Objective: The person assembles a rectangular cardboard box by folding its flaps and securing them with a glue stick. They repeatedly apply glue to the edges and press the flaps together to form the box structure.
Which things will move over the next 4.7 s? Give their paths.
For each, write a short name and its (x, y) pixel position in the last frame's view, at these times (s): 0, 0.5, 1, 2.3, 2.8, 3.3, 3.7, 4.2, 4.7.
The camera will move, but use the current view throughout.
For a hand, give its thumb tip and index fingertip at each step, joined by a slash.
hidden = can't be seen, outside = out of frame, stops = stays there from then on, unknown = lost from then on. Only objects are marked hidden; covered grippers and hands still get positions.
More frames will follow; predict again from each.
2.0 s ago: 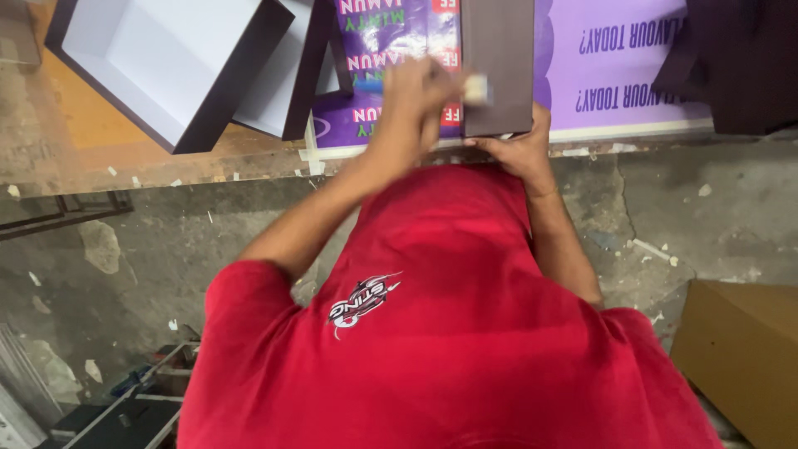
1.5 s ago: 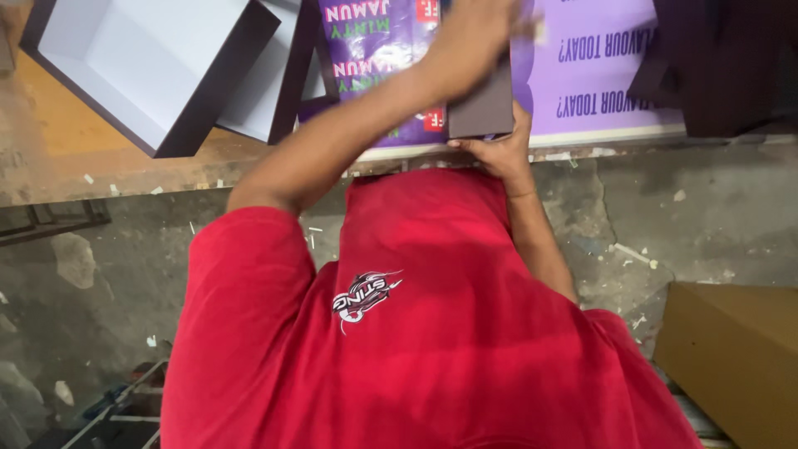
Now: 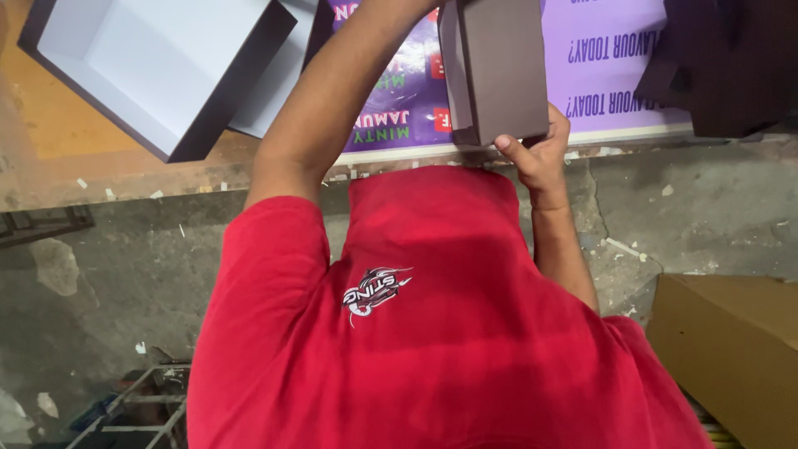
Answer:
brown cardboard box with white interior: (496, 62) (490, 58) (486, 63) (518, 68) (519, 62) (520, 67) (527, 60) (535, 33) (538, 33)
blue stick tool wrapped in beige tape: hidden (476, 123) outside (434, 7) outside (466, 20) (441, 144) (429, 12) outside
right hand: (497, 136)/(505, 115) (500, 143)/(503, 110) (475, 141)/(495, 82) (481, 169)/(479, 88) (465, 157)/(478, 91) (460, 151)/(487, 87) (464, 133)/(506, 89) (461, 131)/(472, 49) (475, 118)/(496, 43)

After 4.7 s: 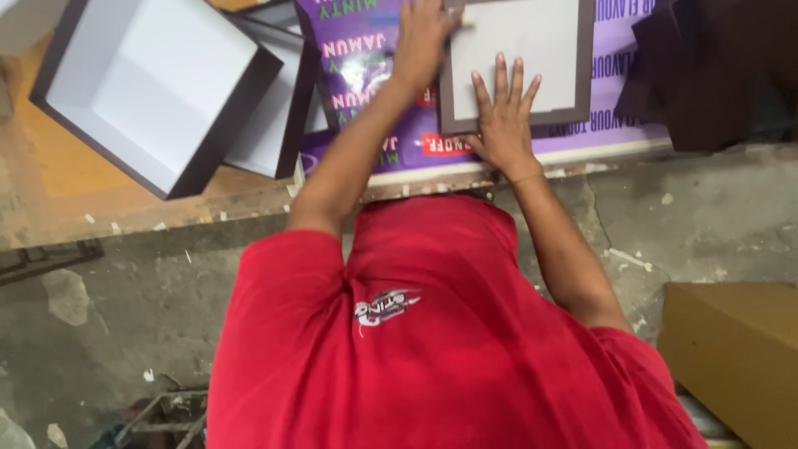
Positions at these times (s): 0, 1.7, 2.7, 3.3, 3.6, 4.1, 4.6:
brown cardboard box with white interior: (516, 60) (510, 74) (500, 60) (498, 60) (506, 74) stops
blue stick tool wrapped in beige tape: (430, 20) (442, 21) (435, 32) (426, 112) (394, 28) (426, 122) (435, 113)
left hand: (446, 44)/(470, 18) (460, 43)/(478, 30) (440, 41)/(461, 16) (424, 108)/(427, 97) (412, 25)/outside (454, 130)/(461, 112) (435, 101)/(434, 94)
right hand: (462, 141)/(476, 71) (464, 147)/(506, 99) (453, 158)/(480, 92) (506, 123)/(571, 74) (465, 186)/(492, 126) (489, 149)/(487, 101) (533, 94)/(601, 49)

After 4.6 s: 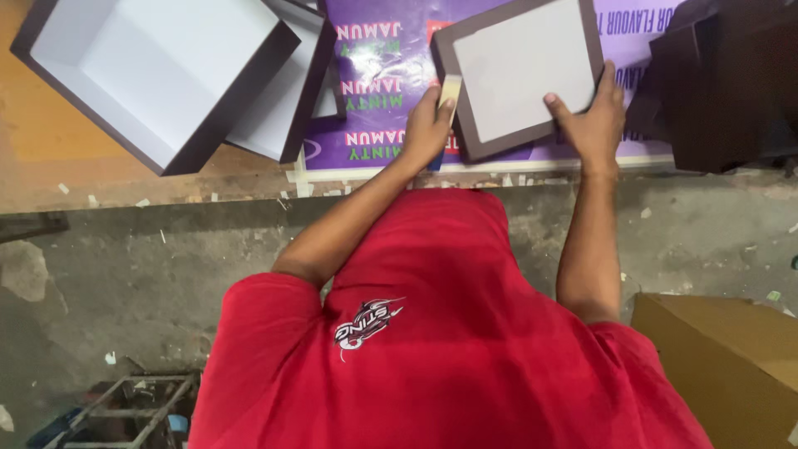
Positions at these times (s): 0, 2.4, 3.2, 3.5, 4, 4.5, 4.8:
brown cardboard box with white interior: (521, 72) (498, 84) (499, 75) (494, 65) (503, 53) (497, 42) (498, 43)
blue stick tool wrapped in beige tape: (445, 110) (445, 108) (443, 122) (442, 127) (441, 79) (411, 24) (399, 20)
left hand: (447, 98)/(446, 90) (454, 121)/(476, 93) unknown
right hand: (546, 100)/(615, 62) (458, 175)/(509, 112) (457, 163)/(513, 109) (455, 167)/(514, 106) (528, 107)/(575, 81) (479, 143)/(507, 98) (480, 128)/(502, 98)

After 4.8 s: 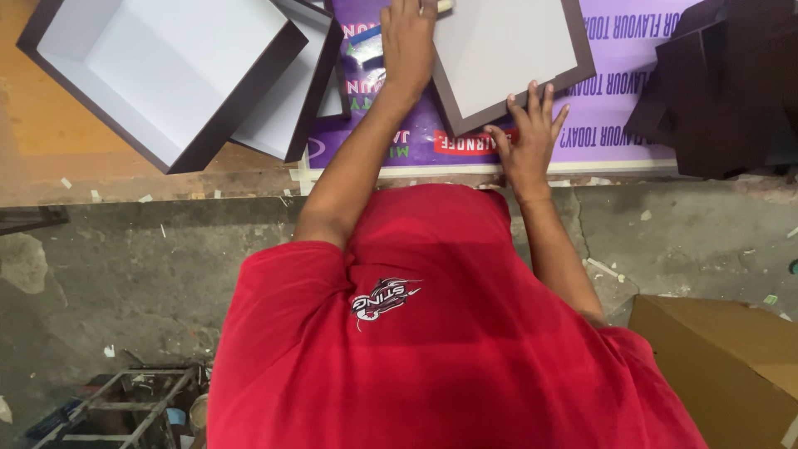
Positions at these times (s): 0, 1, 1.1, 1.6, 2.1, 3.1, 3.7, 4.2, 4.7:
brown cardboard box with white interior: (505, 45) (506, 23) (510, 17) (445, 108) (478, 117) (496, 132) outside hidden hidden
blue stick tool wrapped in beige tape: (407, 20) (421, 71) (400, 59) (390, 79) (380, 98) (422, 179) (259, 173) (395, 147) (431, 136)
left hand: (422, 22)/outside (418, 55)/(412, 45) (402, 44)/(391, 22) (413, 93)/(432, 83) (386, 91)/(402, 88) (462, 168)/(449, 154) (256, 135)/(203, 82) (431, 131)/(429, 100) (461, 132)/(464, 112)
right hand: (485, 129)/(507, 100) (563, 53)/(585, 24) (582, 55)/(606, 24) (507, 99)/(528, 65) (549, 127)/(530, 114) (555, 139)/(528, 129) outside outside outside

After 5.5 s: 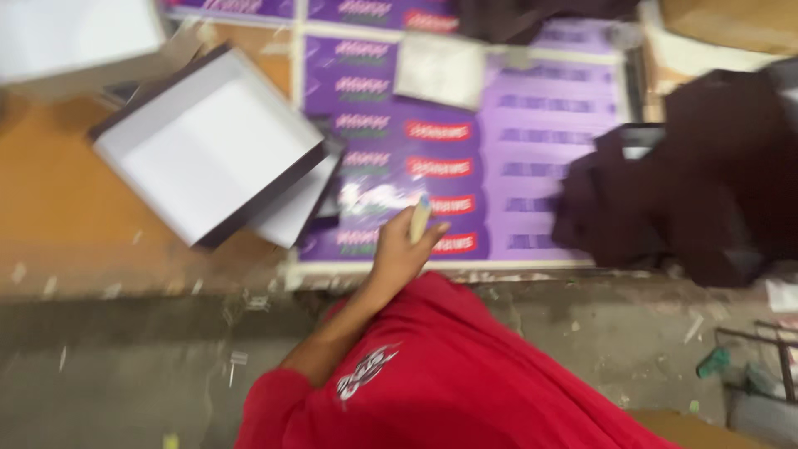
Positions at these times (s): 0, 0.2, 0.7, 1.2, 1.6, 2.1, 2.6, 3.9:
brown cardboard box with white interior: (209, 147) (209, 147) (221, 157) (478, 158) (494, 172) (484, 152) (488, 149) (497, 177)
blue stick tool wrapped in beige tape: (419, 224) (380, 234) (215, 286) (369, 222) (413, 172) hidden hidden hidden
left hand: (444, 226)/(432, 219) (405, 226)/(387, 209) (217, 278)/(203, 256) (364, 240)/(366, 212) (410, 182)/(415, 160) (441, 221)/(447, 209) (412, 178)/(415, 164) (427, 195)/(430, 187)
right hand: (779, 143)/outside (654, 194)/(657, 173) (306, 113)/(309, 104) (545, 159)/(549, 134) (486, 205)/(505, 173) (455, 160)/(475, 141) (494, 200)/(517, 164) (481, 207)/(515, 184)

